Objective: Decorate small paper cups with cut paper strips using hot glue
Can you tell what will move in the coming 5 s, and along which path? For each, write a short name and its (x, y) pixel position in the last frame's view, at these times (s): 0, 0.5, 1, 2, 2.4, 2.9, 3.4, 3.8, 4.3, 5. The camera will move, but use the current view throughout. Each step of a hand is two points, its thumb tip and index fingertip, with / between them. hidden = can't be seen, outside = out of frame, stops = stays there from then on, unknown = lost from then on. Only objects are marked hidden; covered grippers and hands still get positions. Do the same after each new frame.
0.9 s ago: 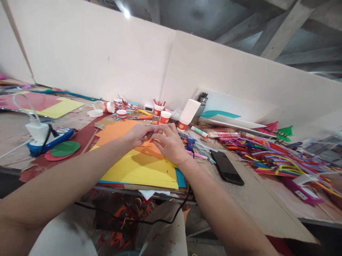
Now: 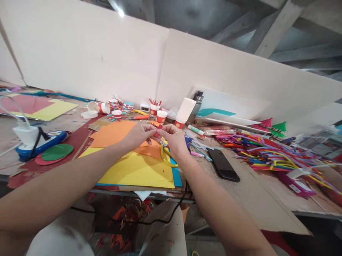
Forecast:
left hand: (161, 131)/(160, 135) (160, 132)/(159, 137) (159, 133)/(161, 137) (164, 133)/(163, 138) (162, 132)/(160, 136) (161, 134)/(160, 136) (161, 136)/(158, 140) (159, 132)/(156, 134) (158, 127)/(155, 129) (153, 123)/(152, 126)

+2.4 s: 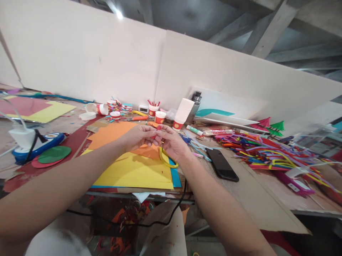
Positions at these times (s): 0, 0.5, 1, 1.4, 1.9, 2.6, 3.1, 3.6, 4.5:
small red paper strip: (159, 129) (155, 129) (155, 133) (156, 132) (155, 132) (151, 129) (154, 131) (155, 132) (150, 128)
left hand: (160, 133)/(159, 137) (159, 135)/(158, 137) (159, 137)/(156, 140) (157, 133)/(154, 135) (156, 127)/(153, 130) (152, 124)/(150, 127) (156, 126)/(152, 128) (158, 129)/(155, 132) (151, 126)/(150, 127)
right hand: (157, 131)/(159, 128) (157, 131)/(157, 128) (156, 132)/(158, 134) (156, 133)/(159, 132) (154, 134)/(158, 132) (156, 133)/(153, 131) (156, 131)/(155, 136) (155, 134)/(155, 137) (167, 152)/(165, 146)

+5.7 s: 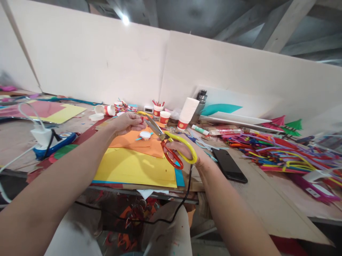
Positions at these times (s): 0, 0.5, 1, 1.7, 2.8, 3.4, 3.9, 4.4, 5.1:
scissors with yellow and red handles: (168, 141) (167, 142) (166, 142) (167, 143) (169, 131) (174, 133) (178, 132) (173, 136) (166, 140)
small red paper strip: (144, 119) (144, 122) (144, 122) (144, 123) (162, 138) (162, 132) (162, 127) (151, 121) (143, 113)
left hand: (143, 121)/(143, 122) (145, 124)/(143, 124) (145, 125)/(144, 125) (145, 126)/(142, 126) (164, 142)/(161, 142) (164, 132)/(161, 134) (165, 129)/(161, 133) (152, 120)/(150, 123) (144, 116)/(145, 116)
right hand: (167, 145)/(166, 150) (165, 146)/(163, 149) (163, 145)/(159, 148) (164, 149)/(158, 147) (161, 137)/(165, 124) (163, 132)/(169, 126) (165, 130)/(171, 126) unknown

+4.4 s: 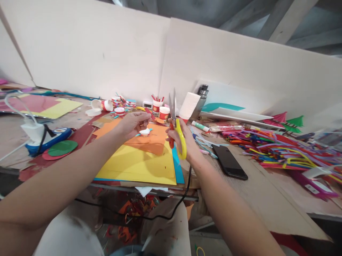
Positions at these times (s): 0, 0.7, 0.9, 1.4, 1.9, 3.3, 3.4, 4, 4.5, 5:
scissors with yellow and red handles: (173, 131) (166, 136) stops
small red paper strip: (150, 116) (141, 107) stops
left hand: (151, 115)/(149, 118) (142, 111)/(143, 111) stops

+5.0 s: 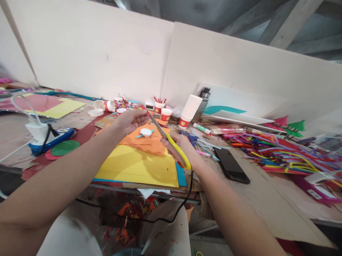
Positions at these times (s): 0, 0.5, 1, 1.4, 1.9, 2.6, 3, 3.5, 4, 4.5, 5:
right hand: (161, 142)/(164, 146) (160, 141)/(162, 146) (161, 140)/(162, 145) (159, 141)/(162, 145) (160, 142)/(164, 147) (161, 140)/(166, 147) (161, 140)/(164, 148) (161, 142)/(163, 147) (162, 142)/(165, 147) (162, 142)/(162, 146) (171, 142)/(171, 139)

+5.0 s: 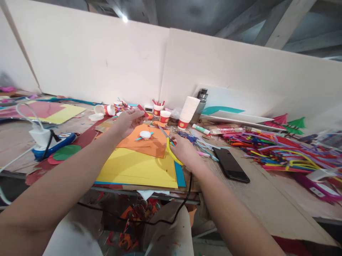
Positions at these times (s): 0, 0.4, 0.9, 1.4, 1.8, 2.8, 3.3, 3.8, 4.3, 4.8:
scissors with yellow and red handles: (169, 144) (168, 147) (168, 152) (168, 152) (168, 152) (166, 141) (165, 134) stops
small red paper strip: (142, 110) (151, 120) (154, 125) (157, 125) (158, 127) (152, 126) (148, 118) stops
left hand: (144, 112)/(143, 114) (152, 122)/(150, 125) (158, 131)/(155, 136) (160, 129)/(159, 133) (160, 130)/(157, 134) (152, 126)/(152, 127) (147, 122)/(149, 122) (147, 123)/(149, 124) stops
right hand: (170, 144)/(170, 141) (167, 147)/(171, 145) (154, 127)/(155, 128) (158, 125)/(159, 127) (158, 127)/(160, 129) unknown

